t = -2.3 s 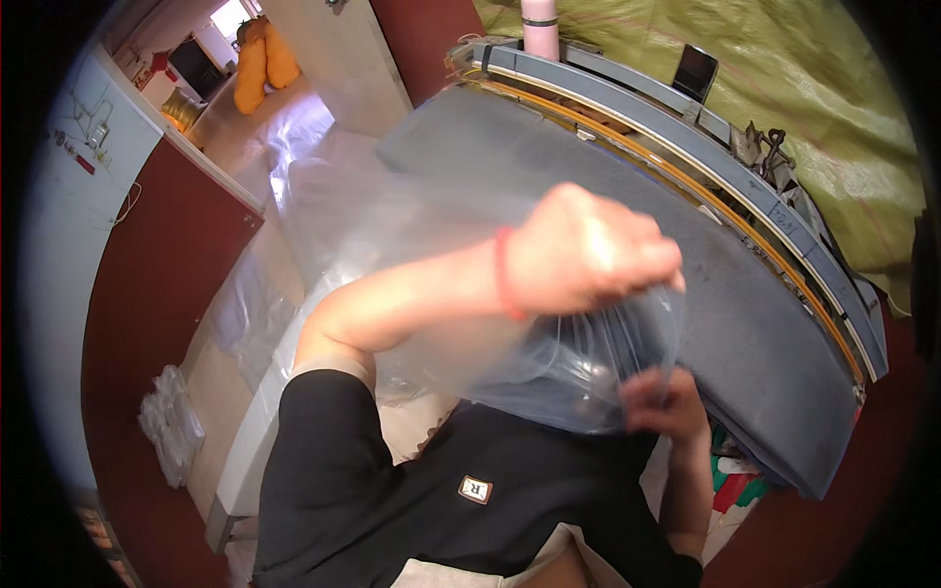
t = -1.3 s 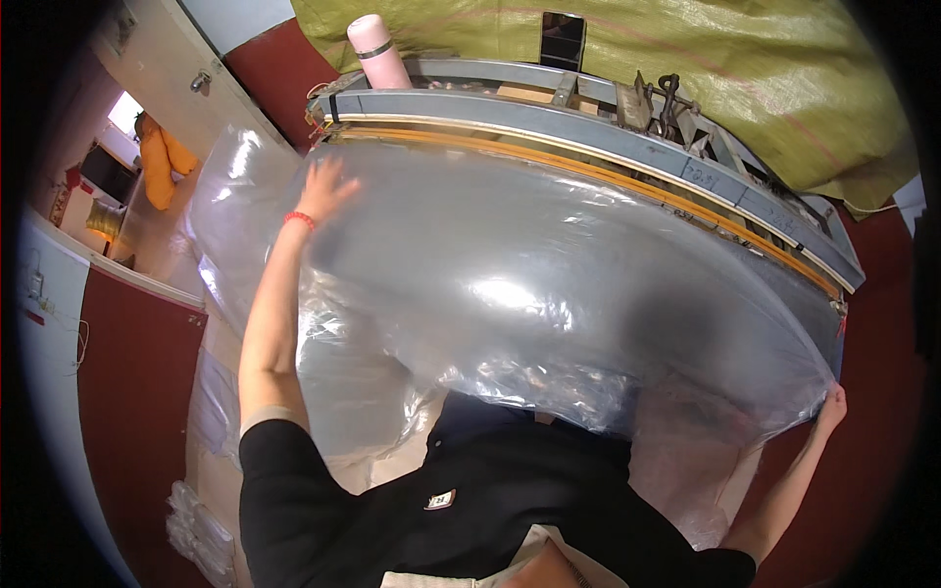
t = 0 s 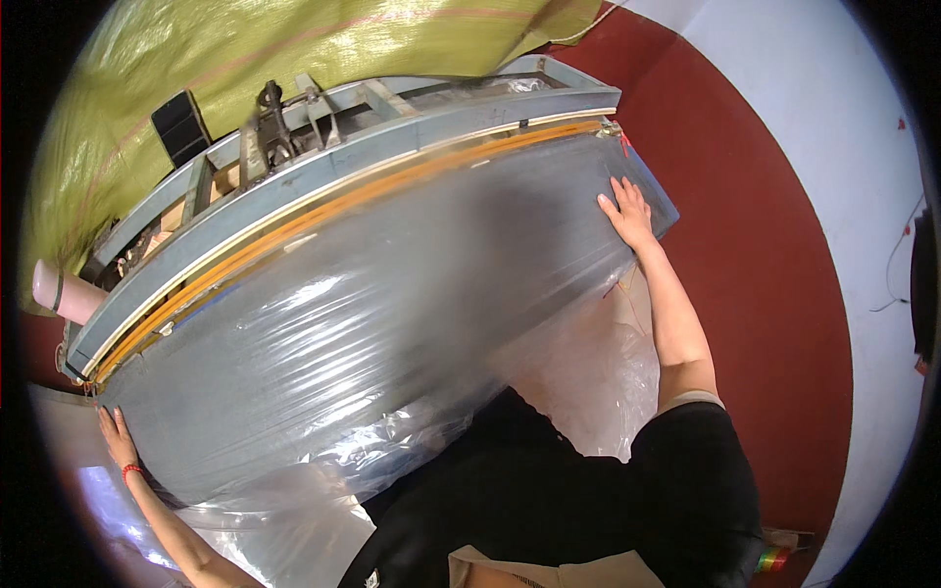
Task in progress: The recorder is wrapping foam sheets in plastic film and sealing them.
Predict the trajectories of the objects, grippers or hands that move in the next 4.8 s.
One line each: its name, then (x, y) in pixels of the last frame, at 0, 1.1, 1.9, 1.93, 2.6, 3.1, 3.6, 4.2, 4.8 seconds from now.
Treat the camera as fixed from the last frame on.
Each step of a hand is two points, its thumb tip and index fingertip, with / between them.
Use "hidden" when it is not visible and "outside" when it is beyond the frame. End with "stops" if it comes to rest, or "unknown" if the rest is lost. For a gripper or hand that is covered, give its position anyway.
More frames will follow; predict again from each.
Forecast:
clear plastic film sheet: (390, 331) (291, 522) outside outside (428, 390) (433, 370) (405, 346) (430, 355) (461, 338)
left hand: (117, 411)/(100, 406) outside (188, 577)/(161, 559) (162, 565)/(144, 550) (130, 400)/(139, 407) (167, 391)/(172, 409) (169, 394)/(172, 410) (169, 394)/(171, 410) (213, 379)/(210, 389)
right hand: (602, 200)/(617, 181) (486, 153)/(487, 118) outside/(191, 542) outside/(218, 556) (692, 271)/(690, 272) (676, 357)/(679, 343) (563, 241)/(567, 213) (561, 236)/(560, 222) (610, 191)/(615, 192)

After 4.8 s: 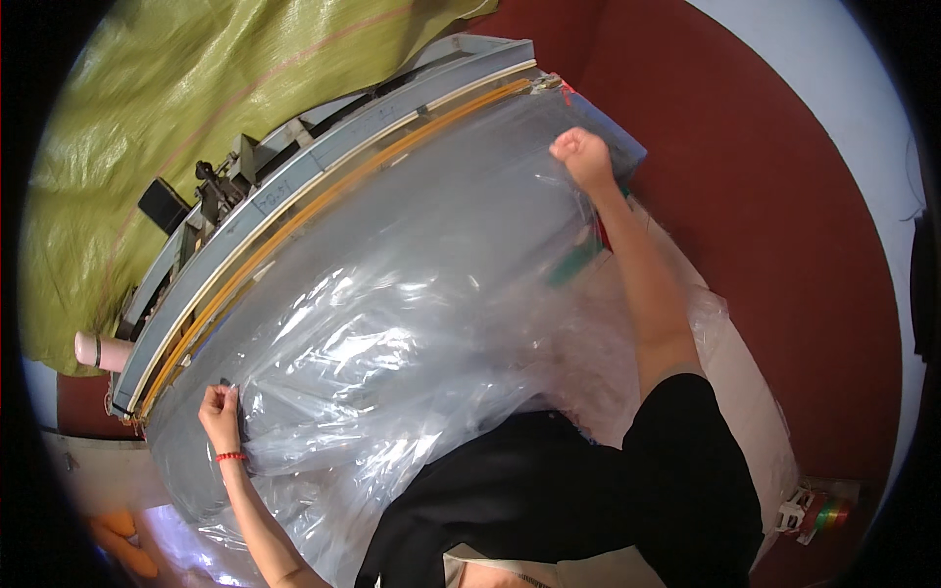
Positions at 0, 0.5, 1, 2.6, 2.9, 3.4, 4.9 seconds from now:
clear plastic film sheet: (412, 323) (416, 321) (392, 336) (332, 414) (343, 418) (335, 344) (306, 398)
left hand: (228, 389)/(227, 397) (232, 394)/(229, 400) (223, 391)/(224, 396) (208, 445)/(201, 440) (204, 429)/(199, 429) (132, 429)/(138, 425) (171, 428)/(169, 424)
right hand: (552, 146)/(560, 145) (545, 153)/(563, 138) (546, 135)/(558, 138) (638, 107)/(636, 113) (678, 110)/(671, 113) (614, 79)/(611, 87) (620, 75)/(635, 69)

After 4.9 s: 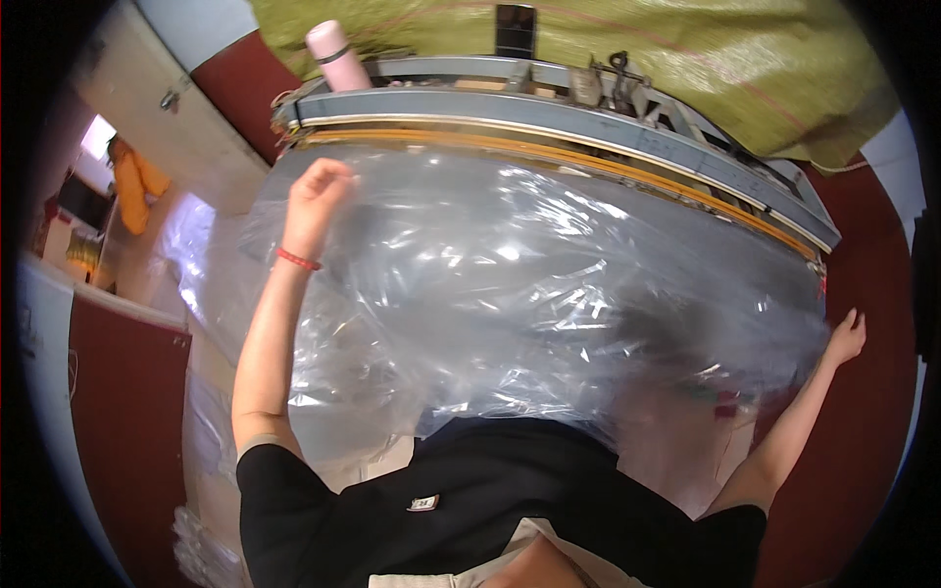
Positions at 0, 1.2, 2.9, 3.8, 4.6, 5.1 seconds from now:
clear plastic film sheet: (515, 294) (508, 315) (576, 290) (568, 272) (478, 307) (532, 326)
left hand: (346, 182)/(349, 178) (419, 363)/(424, 368) (323, 150)/(325, 158) (309, 144)/(312, 148) (291, 231)/(285, 219) (410, 250)/(421, 238)
right hand: (855, 308)/(863, 312) (777, 265)/(776, 269) (834, 297)/(832, 299) (814, 249)/(815, 250) (551, 207)/(557, 210) (796, 302)/(798, 307)

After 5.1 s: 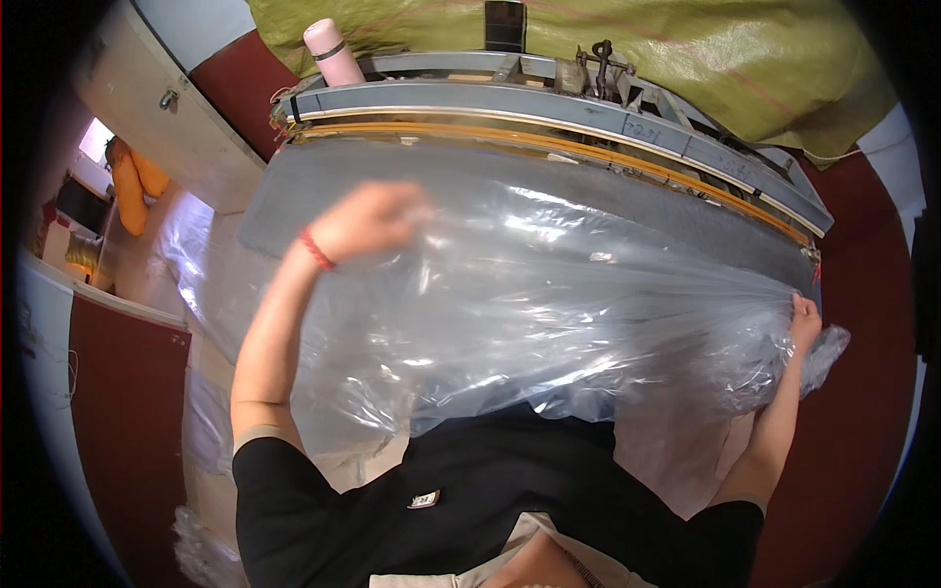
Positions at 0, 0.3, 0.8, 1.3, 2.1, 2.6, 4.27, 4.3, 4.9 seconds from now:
clear plastic film sheet: (529, 309) (525, 310) (513, 305) (513, 299) (508, 310) (536, 301) (574, 290) (567, 289) (516, 294)
left hand: (410, 228)/(420, 217) (440, 253)/(448, 199) (413, 210)/(400, 183) (353, 149)/(347, 148) (393, 200)/(392, 177) (381, 159)/(381, 160) (495, 158)/(497, 169) (500, 160)/(502, 171) (520, 201)/(512, 197)
right hand: (796, 295)/(798, 300) (805, 315)/(807, 322) (808, 318)/(811, 325) (808, 315)/(810, 323) (822, 332)/(819, 333) (843, 340)/(838, 336) (859, 321)/(867, 321) (851, 302)/(858, 298) (552, 212)/(545, 213)

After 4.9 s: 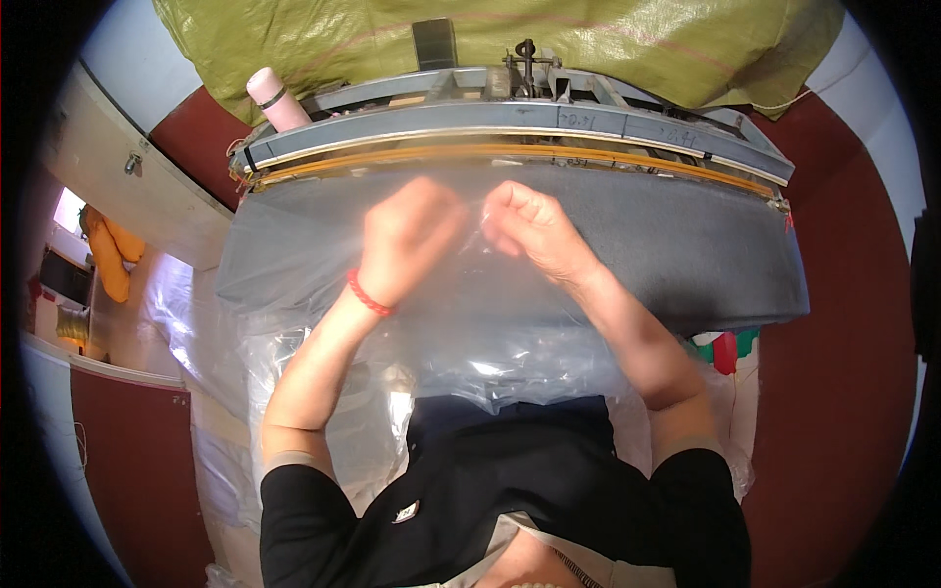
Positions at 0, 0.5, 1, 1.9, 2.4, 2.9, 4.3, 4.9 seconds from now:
clear plastic film sheet: (470, 301) (467, 301) (449, 303) (485, 317) (489, 307) (514, 294) (502, 276) (499, 306)
left hand: (459, 212)/(450, 210) (497, 346)/(511, 342) (178, 259)/(177, 252) (349, 233)/(348, 222) (368, 204)/(362, 205) (358, 177)/(356, 177) (300, 178)/(297, 177) (312, 321)/(296, 295)
right hand: (492, 217)/(485, 218) (632, 173)/(625, 170) (772, 232)/(767, 240) (803, 270)/(804, 277) (832, 300)/(825, 296) (832, 284)/(825, 282) (660, 112)/(672, 105) (687, 221)/(689, 226)

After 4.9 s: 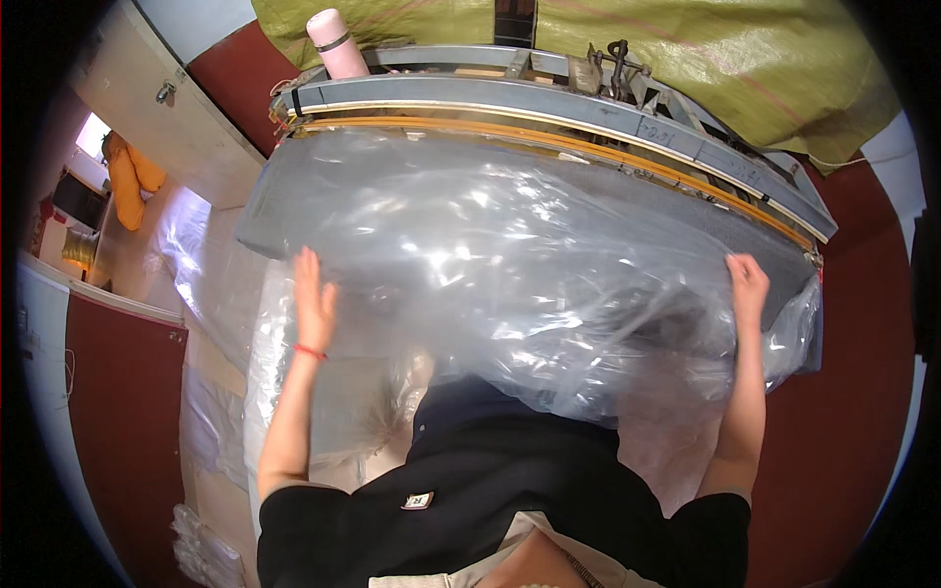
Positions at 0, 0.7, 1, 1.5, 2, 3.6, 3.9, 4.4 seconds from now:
clear plastic film sheet: (529, 301) (535, 312) (534, 312) (538, 313) (545, 299) (563, 322) (551, 331) (486, 306)
left hand: (331, 286)/(318, 257) (329, 214)/(335, 201) (321, 271)/(319, 270) (414, 234)/(404, 202) (386, 163)/(378, 163) (500, 209)/(483, 204) (518, 236)/(501, 228) (224, 256)/(224, 252)
right hand: (730, 256)/(731, 261) (765, 295)/(765, 302) (760, 296)/(762, 303) (760, 295)/(762, 304) (772, 282)/(770, 286) (726, 284)/(729, 276) (552, 197)/(552, 176) (789, 237)/(781, 237)

